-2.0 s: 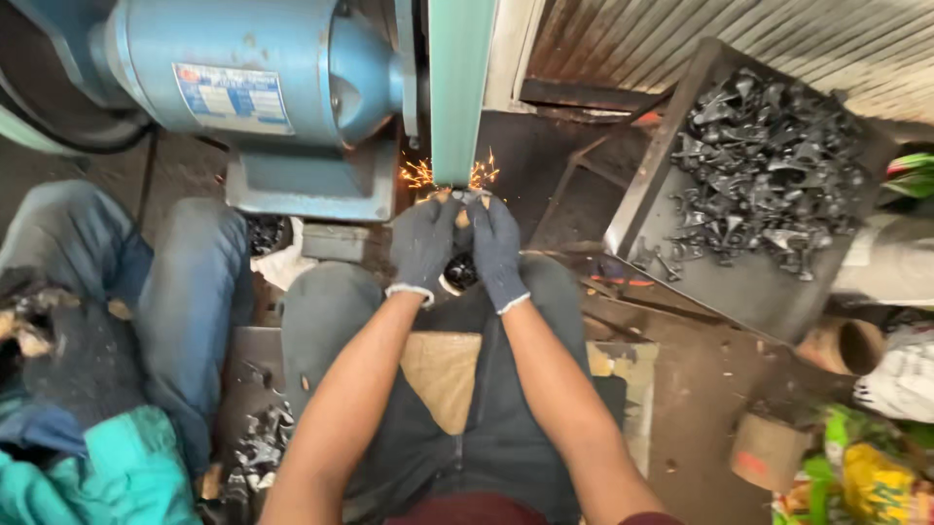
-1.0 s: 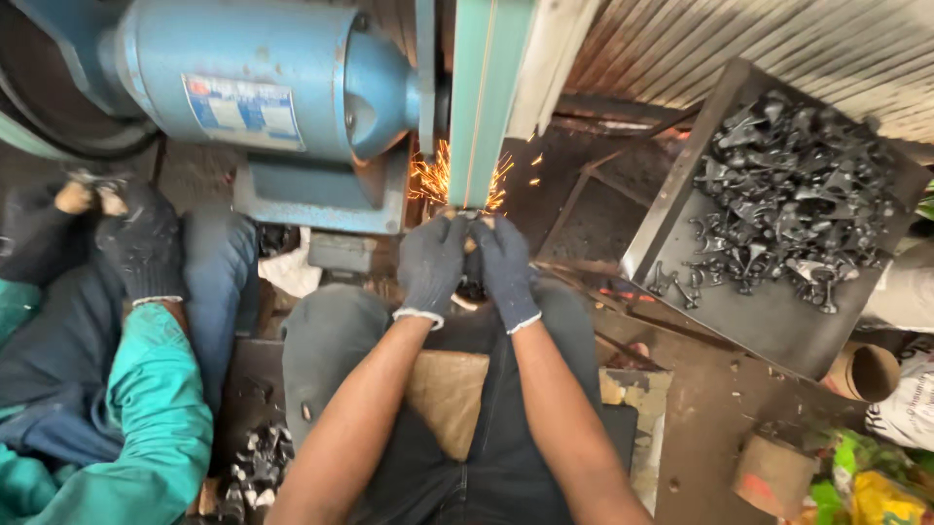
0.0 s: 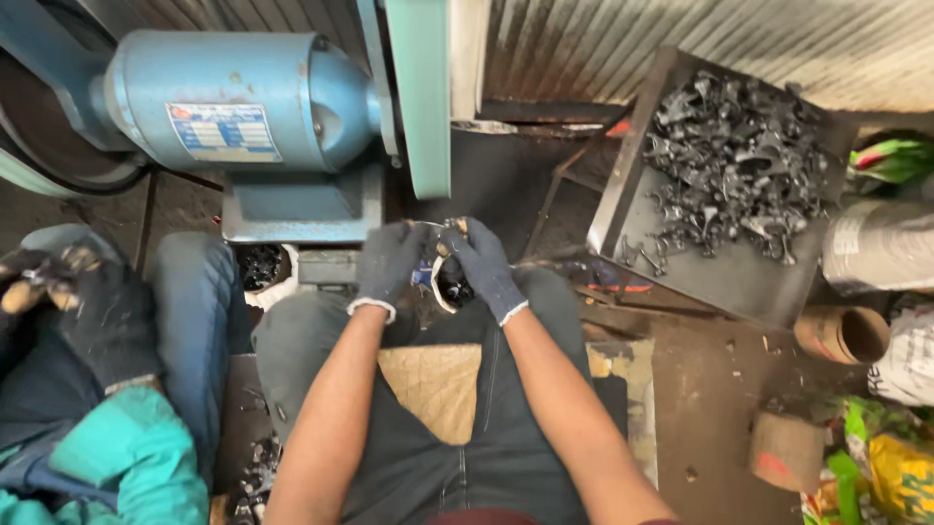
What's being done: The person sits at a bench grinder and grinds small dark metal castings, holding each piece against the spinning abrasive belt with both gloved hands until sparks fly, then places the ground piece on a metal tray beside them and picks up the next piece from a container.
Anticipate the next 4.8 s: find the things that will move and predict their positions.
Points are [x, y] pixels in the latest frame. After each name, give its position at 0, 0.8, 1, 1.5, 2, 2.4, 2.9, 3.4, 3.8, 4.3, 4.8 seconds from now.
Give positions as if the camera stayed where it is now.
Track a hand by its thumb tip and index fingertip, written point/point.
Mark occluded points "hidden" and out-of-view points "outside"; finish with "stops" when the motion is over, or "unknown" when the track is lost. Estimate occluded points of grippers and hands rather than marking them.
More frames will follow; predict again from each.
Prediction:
small dark metal casting: [433, 226] [449, 209] [464, 206] [447, 251] [441, 212] [448, 222] [440, 208] [440, 214] [458, 223] [465, 191] hidden
left hand: [426, 226]/[422, 229] [448, 211]/[444, 225] [462, 209]/[457, 222] [441, 246]/[439, 245] [429, 221]/[438, 229] [437, 231]/[435, 234] [429, 210]/[423, 220] [430, 220]/[436, 233] [445, 237]/[443, 243] [461, 221]/[468, 229] [449, 282]/[431, 289]
right hand: [448, 230]/[445, 229] [467, 209]/[461, 207] [478, 208]/[473, 208] [443, 268]/[443, 229] [431, 227]/[426, 225] [442, 246]/[434, 215] [434, 232]/[432, 213] [435, 225]/[426, 216] [458, 241]/[454, 217] [472, 182]/[471, 170] [665, 228]/[666, 218]

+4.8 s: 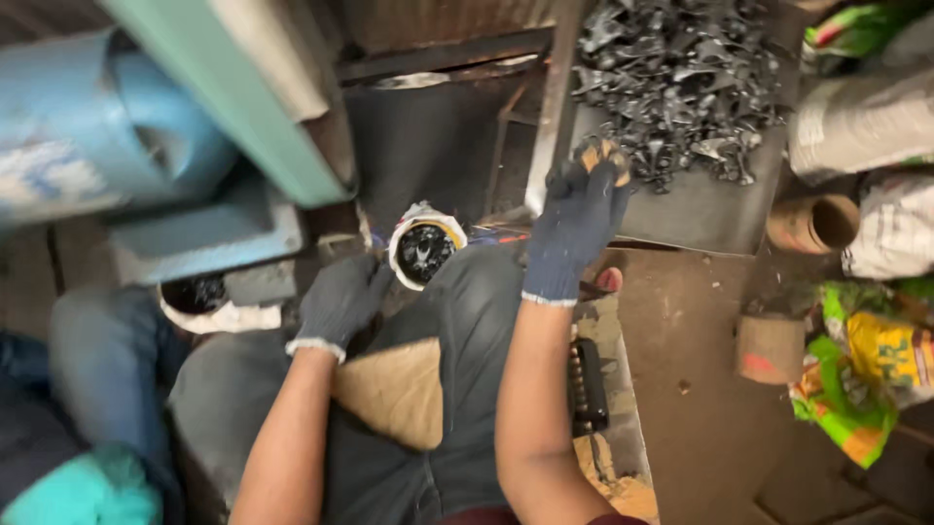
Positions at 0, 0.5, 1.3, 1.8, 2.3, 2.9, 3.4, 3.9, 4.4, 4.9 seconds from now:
small dark metal casting: hidden hidden hidden [632, 178] [459, 235] [364, 226] [365, 199] [348, 202] [393, 212] [349, 200]
left hand: [389, 272]/[374, 282] [563, 267]/[557, 263] [440, 304]/[421, 291] [458, 348]/[456, 317] [442, 269]/[441, 250] [355, 225]/[348, 236] [352, 205]/[354, 212] [339, 214]/[340, 233] [384, 224]/[374, 231] [335, 208]/[346, 202]
right hand: [604, 172]/[604, 160] [641, 243]/[640, 212] [598, 195]/[607, 183] [611, 186]/[640, 176] [480, 216]/[480, 197] [373, 224]/[366, 222] [383, 198]/[384, 194] [369, 212]/[362, 204] [406, 217]/[401, 199] [366, 205]/[367, 207]

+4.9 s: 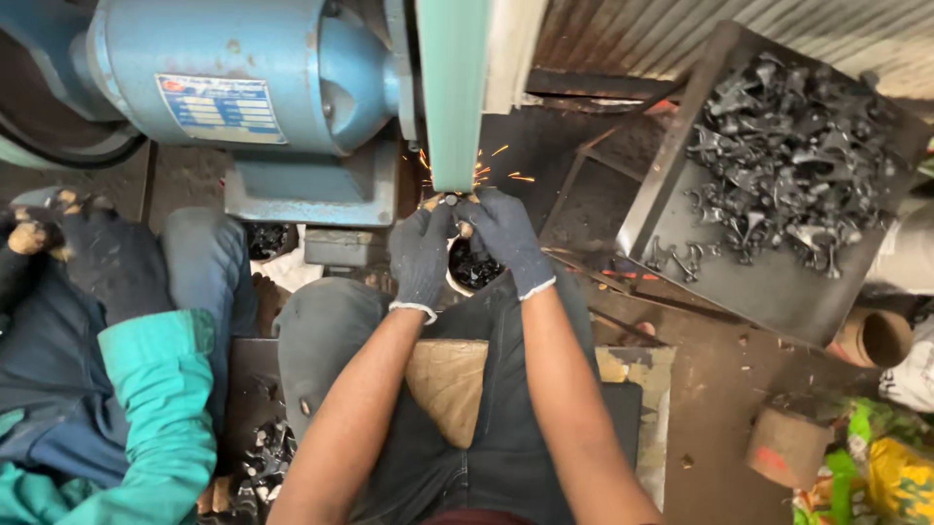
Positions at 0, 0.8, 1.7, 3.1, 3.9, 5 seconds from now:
small dark metal casting: [454, 198] [467, 217] [458, 197] [457, 221] [459, 207] [467, 211]
left hand: [446, 202]/[453, 200] [454, 236]/[448, 226] [450, 205]/[440, 216] [444, 223]/[448, 232] [448, 217]/[446, 217] [450, 214]/[451, 216]
right hand: [466, 207]/[464, 208] [475, 223]/[467, 222] [471, 210]/[465, 210] [450, 245]/[441, 217] [453, 226]/[449, 201] [460, 234]/[458, 208]

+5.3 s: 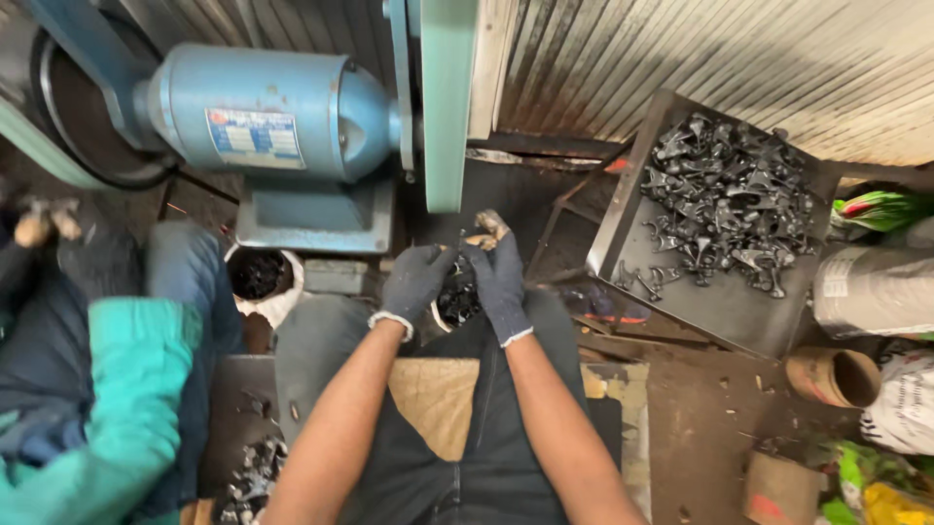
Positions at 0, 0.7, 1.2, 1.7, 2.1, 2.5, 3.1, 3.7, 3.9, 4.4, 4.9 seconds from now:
small dark metal casting: [626, 276] [630, 260] [633, 249] [478, 289] [465, 285] [470, 255] [452, 234] [448, 229] [457, 227] [461, 249] [451, 233]
left hand: [454, 250]/[449, 258] [463, 276]/[454, 267] [490, 301]/[485, 299] [473, 289]/[469, 275] [470, 290]/[463, 271] [454, 272]/[442, 257] [449, 239]/[443, 251] [436, 234]/[430, 237] [467, 234]/[456, 242] [455, 246]/[447, 244] [448, 239]/[442, 255]
right hand: [473, 241]/[477, 221] [594, 265]/[618, 245] [628, 259]/[642, 243] [475, 290]/[482, 269] [473, 289]/[486, 260] [476, 270]/[466, 266] [467, 238]/[464, 232] [455, 240]/[447, 234] [479, 237]/[472, 233] [470, 255]/[469, 256] [462, 249]/[459, 253]

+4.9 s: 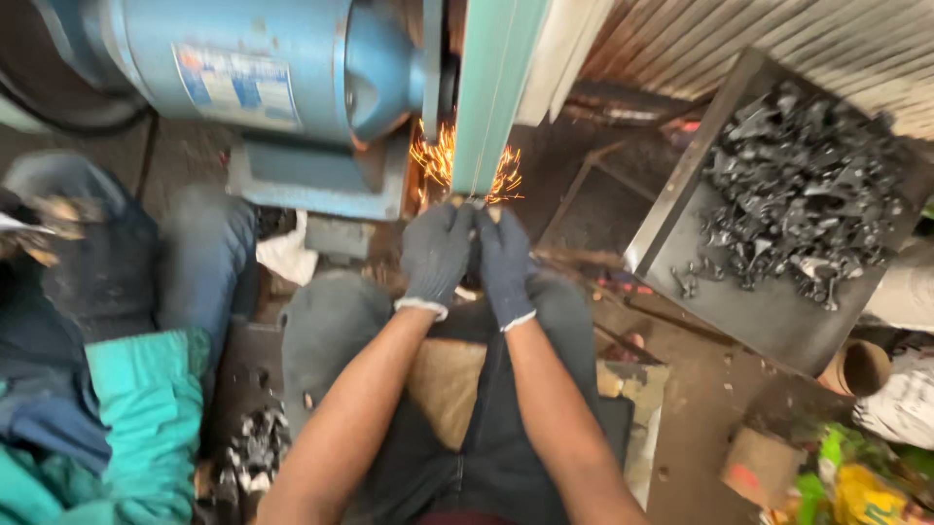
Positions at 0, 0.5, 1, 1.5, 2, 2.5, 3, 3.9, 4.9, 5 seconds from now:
small dark metal casting: [471, 203] [480, 213] [460, 200] [475, 193] [503, 206] [482, 248] [469, 195] [467, 216] [486, 224] hidden
left hand: [467, 207]/[459, 223] [461, 228]/[458, 222] [452, 208]/[442, 218] [468, 207]/[461, 214] [489, 208]/[480, 212] [470, 254]/[481, 258] [462, 202]/[460, 206] [458, 207]/[448, 224] [481, 227]/[466, 236] [478, 219]/[476, 224]
right hand: [481, 217]/[477, 220] [490, 221]/[478, 224] [467, 209]/[469, 203] [493, 200]/[487, 199] [508, 218]/[516, 197] [470, 285]/[469, 230] [462, 202]/[460, 209] [463, 243]/[461, 205] [498, 224]/[524, 186] [500, 207]/[511, 177]

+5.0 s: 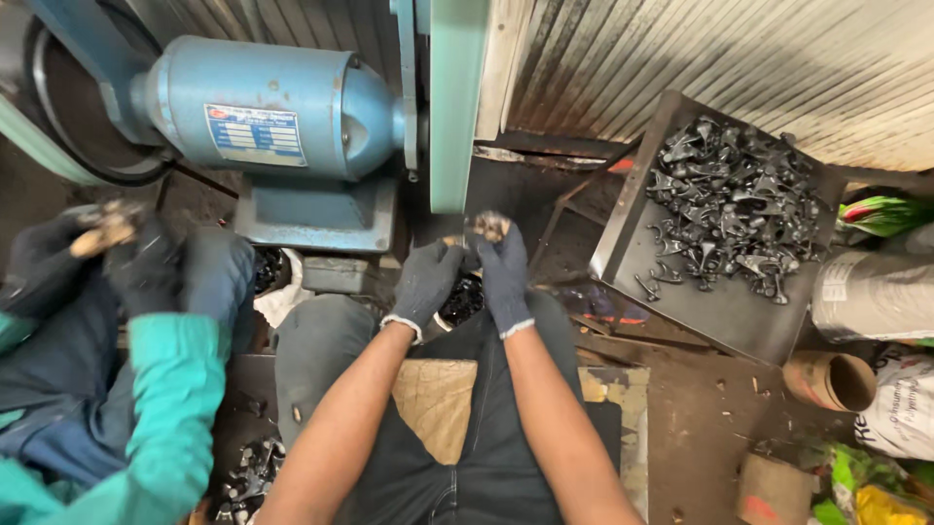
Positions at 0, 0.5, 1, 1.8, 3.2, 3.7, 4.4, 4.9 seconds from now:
small dark metal casting: [647, 287] [647, 287] [645, 252] [438, 230] [483, 244] [449, 224] [464, 224] [450, 239]
left hand: [459, 245]/[458, 251] [457, 256]/[456, 254] [512, 288]/[509, 280] [430, 233]/[419, 245] [479, 251]/[460, 257] [444, 230]/[440, 242] [459, 237]/[452, 236] [437, 236]/[429, 243]
right hand: [477, 233]/[485, 208] [518, 238]/[526, 223] [625, 251]/[644, 238] [444, 240]/[438, 239] [493, 252]/[493, 237] [462, 232]/[459, 233] [472, 235]/[468, 232] [463, 247]/[459, 250]

